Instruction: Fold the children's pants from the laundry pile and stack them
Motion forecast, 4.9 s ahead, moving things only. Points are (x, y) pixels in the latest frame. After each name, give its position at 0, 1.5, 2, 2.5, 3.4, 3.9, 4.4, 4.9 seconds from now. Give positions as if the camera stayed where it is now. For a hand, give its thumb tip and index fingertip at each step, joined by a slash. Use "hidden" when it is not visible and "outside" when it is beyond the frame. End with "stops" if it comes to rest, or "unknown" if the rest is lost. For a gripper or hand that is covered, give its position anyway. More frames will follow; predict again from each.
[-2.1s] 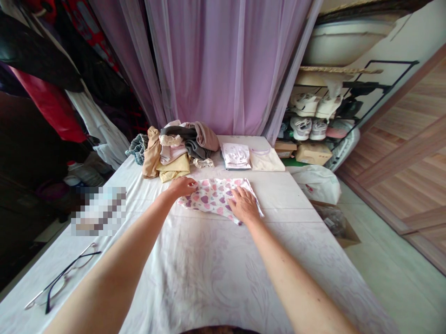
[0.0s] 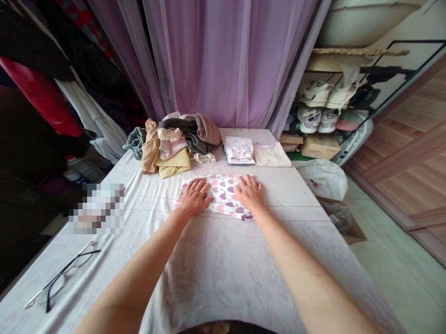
white heart-print children's pants: (220, 194) (220, 196) (220, 186) (224, 191) (229, 200) stops
left hand: (210, 197)/(210, 186) (195, 187)/(193, 187) (195, 174)/(188, 175) (188, 200)/(190, 201) (235, 204)/(234, 187) (235, 205)/(234, 190) (234, 205)/(235, 191) (233, 205)/(236, 194)
right hand: (236, 187)/(238, 179) (251, 180)/(251, 175) (252, 169)/(253, 166) (268, 203)/(261, 201) (251, 176)/(253, 180) (255, 181)/(254, 179) (242, 196)/(242, 190) (250, 180)/(250, 187)

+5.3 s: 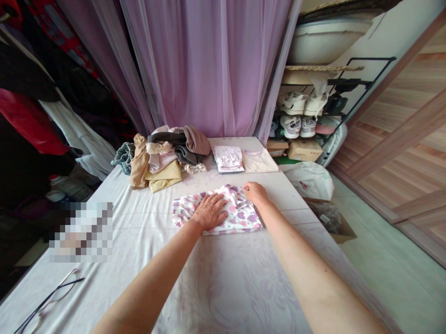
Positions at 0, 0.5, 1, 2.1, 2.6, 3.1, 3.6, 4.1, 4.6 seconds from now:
left hand: (225, 213)/(227, 203) (234, 202)/(235, 193) (241, 200)/(242, 190) (244, 202)/(248, 197) (244, 202)/(248, 197) (245, 202)/(248, 196) (252, 213)/(250, 197) (249, 215)/(249, 197) (247, 215)/(244, 194)

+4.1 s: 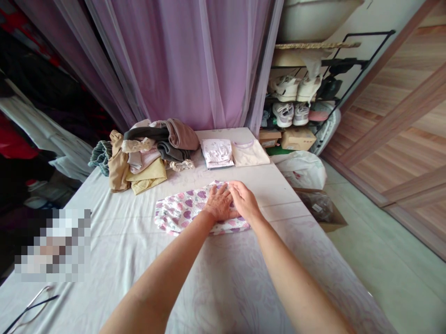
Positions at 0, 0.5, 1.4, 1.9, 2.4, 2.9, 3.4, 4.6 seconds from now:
left hand: (239, 213)/(239, 193) (236, 213)/(234, 191) (219, 219)/(216, 201) (226, 233)/(218, 204) (225, 232)/(217, 204) (206, 217)/(201, 201) (151, 218)/(155, 217) (163, 225)/(160, 210)
right hand: (233, 188)/(227, 184) (233, 187)/(227, 182) (220, 198)/(218, 190) (222, 196)/(224, 188) stops

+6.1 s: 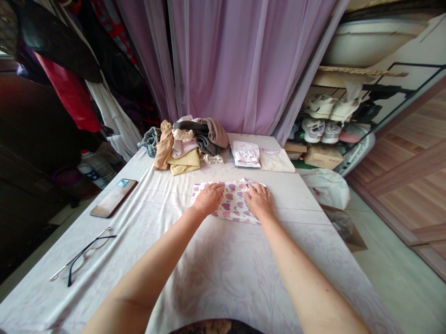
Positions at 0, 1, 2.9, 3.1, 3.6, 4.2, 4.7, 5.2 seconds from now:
white heart-print children's pants: (231, 201) (231, 199) (236, 201) (234, 201) (232, 199) (217, 188) (210, 191) (210, 198)
left hand: (222, 195)/(225, 192) (227, 208)/(224, 191) (228, 208)/(225, 192) (228, 208)/(224, 191) (227, 208)/(225, 191) (202, 175)/(206, 181) (197, 189)/(193, 176) (196, 194)/(193, 193)
right hand: (246, 193)/(248, 185) (231, 195)/(231, 186) (283, 174)/(281, 169) (264, 199)/(269, 199) (261, 205)/(264, 208) (210, 196)/(209, 191) (203, 196)/(204, 194) (217, 195)/(220, 197)

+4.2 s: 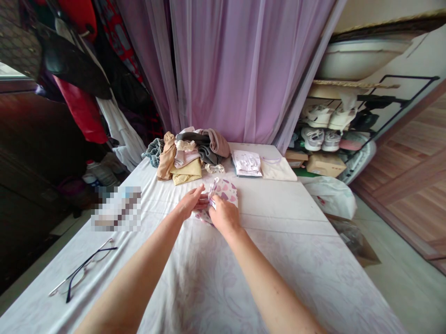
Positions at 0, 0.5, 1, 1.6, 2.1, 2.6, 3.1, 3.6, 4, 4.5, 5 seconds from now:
white heart-print children's pants: (220, 198) (212, 200) (213, 207) (220, 213) (233, 211) (232, 210) (229, 209) (229, 211) (229, 211) (231, 210) (230, 207)
left hand: (204, 184)/(208, 190) (199, 198)/(196, 185) (199, 204)/(195, 202) (210, 200)/(214, 192) (230, 193)/(238, 186) (233, 211)/(231, 196) (232, 213)/(226, 193) (230, 209)/(225, 193) (227, 209)/(220, 192) (227, 209)/(220, 192) (224, 208)/(224, 197)
right hand: (213, 206)/(211, 201) (205, 205)/(207, 203) (220, 204)/(222, 207) (241, 198)/(246, 195) (241, 207)/(245, 203) (246, 198)/(249, 194) (238, 196)/(230, 189) (231, 202)/(233, 193) (233, 205)/(236, 193) (241, 204)/(240, 195) (227, 212)/(225, 200)

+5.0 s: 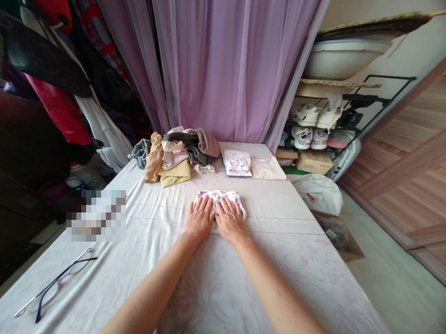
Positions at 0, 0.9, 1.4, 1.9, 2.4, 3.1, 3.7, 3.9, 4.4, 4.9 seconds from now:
white heart-print children's pants: (219, 209) (218, 211) (219, 208) (218, 209) (218, 206) (220, 206) (217, 221) (218, 221) (218, 225) (227, 213)
left hand: (213, 210)/(213, 199) (204, 217)/(204, 212) (197, 226)/(204, 219) (196, 215)/(201, 212) (200, 195)/(200, 201) (202, 197)/(200, 199) (196, 198)/(194, 203) (200, 205)/(197, 200) (184, 198)/(186, 194) (185, 199)/(188, 198)
right hand: (216, 215)/(214, 202) (236, 220)/(232, 217) (235, 224)/(231, 221) (236, 219)/(233, 219) (233, 199)/(234, 201) (233, 198)/(237, 197) (238, 204)/(236, 209) (229, 200)/(227, 191) (226, 212)/(226, 208) (232, 197)/(227, 190)

